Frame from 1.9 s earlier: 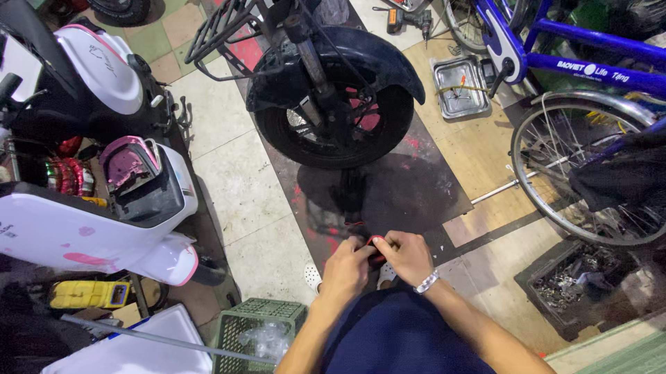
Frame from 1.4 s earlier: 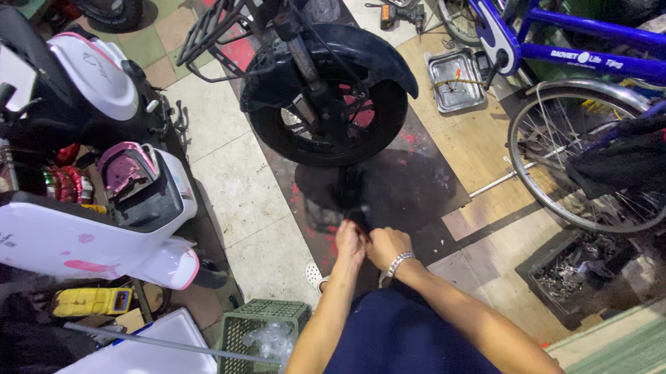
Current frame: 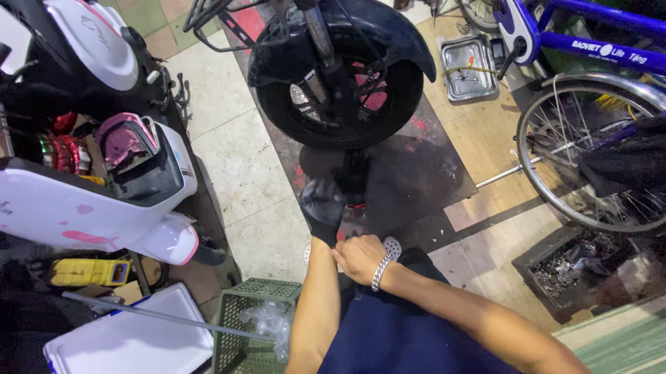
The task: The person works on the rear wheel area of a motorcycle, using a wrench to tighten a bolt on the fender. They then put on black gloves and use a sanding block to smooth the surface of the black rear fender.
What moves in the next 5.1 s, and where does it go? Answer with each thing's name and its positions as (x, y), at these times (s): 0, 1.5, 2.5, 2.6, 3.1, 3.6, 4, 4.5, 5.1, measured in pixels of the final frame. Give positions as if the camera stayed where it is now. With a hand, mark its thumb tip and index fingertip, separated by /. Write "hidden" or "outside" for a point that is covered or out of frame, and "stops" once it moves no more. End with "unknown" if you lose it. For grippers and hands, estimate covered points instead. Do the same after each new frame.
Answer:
black work glove with red cuff: (323, 211) (333, 250) (331, 259) (333, 259) (357, 254) (377, 261) (376, 239) (382, 243) (363, 242)
black work glove with red cuff: (355, 179) (352, 230) (348, 223) (351, 215) (372, 203) (391, 195) (409, 176) (421, 170) (393, 218)
left hand: (310, 185)/(319, 174) (355, 234)/(354, 231) (353, 230)/(354, 225) (353, 227)/(354, 222) (375, 229)/(377, 214) (406, 235)/(407, 223) (400, 212)/(395, 202) (416, 211)/(405, 221) (400, 225)/(388, 230)
right hand: (332, 250)/(343, 254) (361, 236)/(365, 226) (364, 250)/(360, 228) (367, 251)/(363, 233) (386, 198)/(380, 202) (399, 165)/(381, 162) (440, 148)/(421, 126) (423, 144)/(426, 129) (370, 215)/(370, 209)

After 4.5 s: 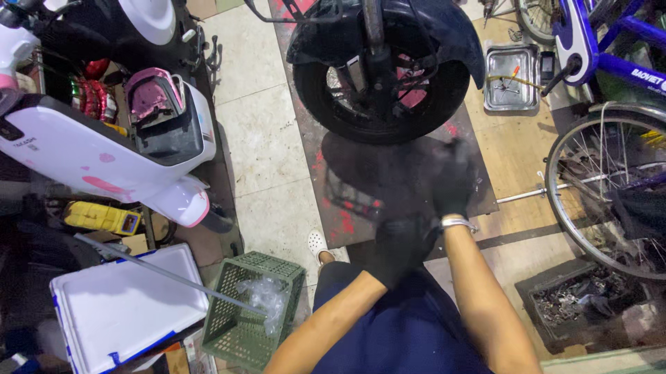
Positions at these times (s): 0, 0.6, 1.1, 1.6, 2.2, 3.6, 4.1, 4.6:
black scooter wheel with fender: (383, 69) (383, 69) (383, 69) (402, 69) (393, 85) (421, 51) (429, 68) (429, 68)
black work glove with red cuff: (401, 247) (378, 242) (366, 240) (310, 125) (310, 146) (337, 91) (281, 254) (259, 226)
black work glove with red cuff: (454, 182) (412, 224) (396, 213) (417, 132) (443, 124) (406, 188) (354, 205) (265, 200)
left hand: (443, 222)/(428, 230) (418, 232)/(405, 235) (403, 229)/(401, 236) (329, 108)/(304, 98) (336, 138)/(309, 111) (360, 79)/(329, 63) (268, 238)/(272, 229) (251, 212)/(250, 217)
right hand: (458, 155)/(464, 139) (386, 216)/(386, 209) (371, 202)/(380, 189) (393, 115)/(412, 109) (413, 122)/(420, 118) (371, 190)/(375, 177) (335, 214)/(338, 206) (251, 210)/(251, 202)

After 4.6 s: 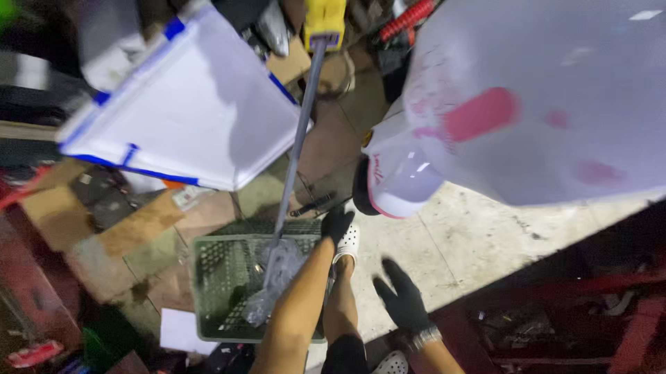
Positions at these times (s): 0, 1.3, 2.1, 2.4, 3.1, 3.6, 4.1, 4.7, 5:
round brown pan: (333, 73) (374, 91) (416, 179) (455, 270) outside outside outside outside outside
black work glove with red cuff: (336, 222) (352, 136) (351, 231) (351, 278) outside outside outside outside outside
black work glove with red cuff: (402, 299) (401, 195) (445, 303) (447, 353) outside outside outside outside outside
left hand: (353, 206)/(343, 199) (369, 133)/(359, 132) (362, 202)/(362, 206) (371, 268)/(372, 257) outside outside outside outside outside
right hand: (376, 274)/(385, 254) (382, 186)/(387, 173) (419, 277)/(421, 260) (437, 327)/(446, 312) outside outside outside outside outside

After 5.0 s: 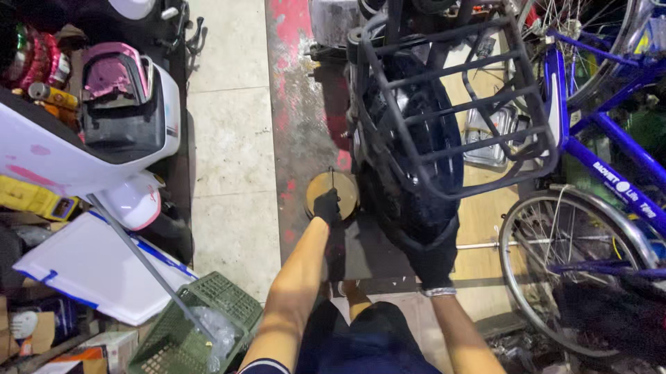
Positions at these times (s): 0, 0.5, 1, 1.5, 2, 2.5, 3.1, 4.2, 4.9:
black scooter wheel with fender: (411, 156) (383, 145) (363, 155) (363, 155) (376, 146) (360, 131) (341, 153) stops
round brown pan: (332, 195) (349, 181) stops
black work glove with red cuff: (327, 207) (323, 219) (311, 243) (360, 248) (395, 205) (386, 198) (383, 201) (385, 196) (372, 191)
black work glove with red cuff: (433, 262) (379, 248) (391, 261) (413, 219) (432, 178) (421, 166) (413, 163) (404, 156) (400, 154)
left hand: (346, 209)/(339, 192) (342, 199)/(341, 190) (328, 219)/(336, 214) (364, 219)/(378, 220) (401, 178)/(403, 166) (390, 167)/(393, 156) (378, 167)/(387, 165) (371, 169)/(380, 162) (364, 162)/(377, 169)
right hand: (395, 230)/(452, 208) (348, 223)/(395, 202) (367, 245)/(391, 220) (391, 202)/(413, 182) (399, 178)/(418, 143) (388, 168)/(410, 132) (380, 169)/(390, 140) (378, 156)/(377, 151) (370, 156)/(370, 144)

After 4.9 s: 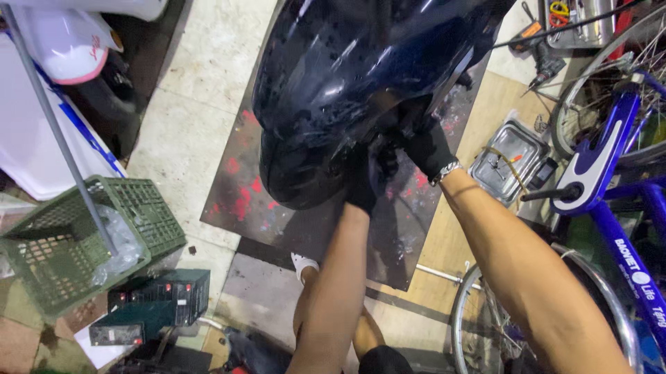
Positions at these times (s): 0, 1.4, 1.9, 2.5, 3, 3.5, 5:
black work glove with red cuff: (366, 177) (373, 192) (391, 262) (398, 314) (420, 273) (387, 255) (471, 124)
black work glove with red cuff: (428, 148) (427, 158) (418, 245) (431, 285) (450, 295) (415, 290) (463, 178)
left hand: (374, 137)/(386, 153) (374, 151)/(383, 159) (383, 229)/(399, 220) (380, 267)/(392, 260) (352, 275)/(357, 273) (332, 270)/(340, 267) (431, 199)/(424, 191)
right hand: (389, 132)/(396, 116) (390, 145)/(400, 146) (394, 230)/(391, 227) (395, 274)/(391, 271) (383, 291)/(377, 267) (364, 295)/(355, 271) (392, 327)/(403, 303)

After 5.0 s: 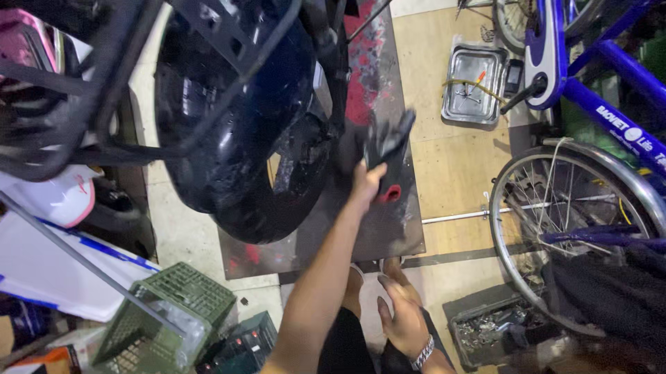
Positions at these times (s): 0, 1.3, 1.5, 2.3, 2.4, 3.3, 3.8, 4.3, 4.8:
black work glove with red cuff: (387, 140) (349, 87) stops
left hand: (383, 168)/(378, 163) (322, 156)/(330, 158) (323, 155)/(330, 162) (324, 147)/(330, 155) (323, 148)/(332, 152) (318, 150)/(328, 155) (318, 148)/(326, 151) (319, 144)/(328, 149) (321, 143)/(326, 151)
right hand: (381, 299)/(382, 274) (332, 147)/(332, 149) (332, 147)/(332, 148) (335, 143)/(333, 143) (334, 141)/(331, 142) (330, 140)/(329, 144) (329, 138)/(330, 143) (328, 133)/(326, 137) (329, 134)/(325, 132)

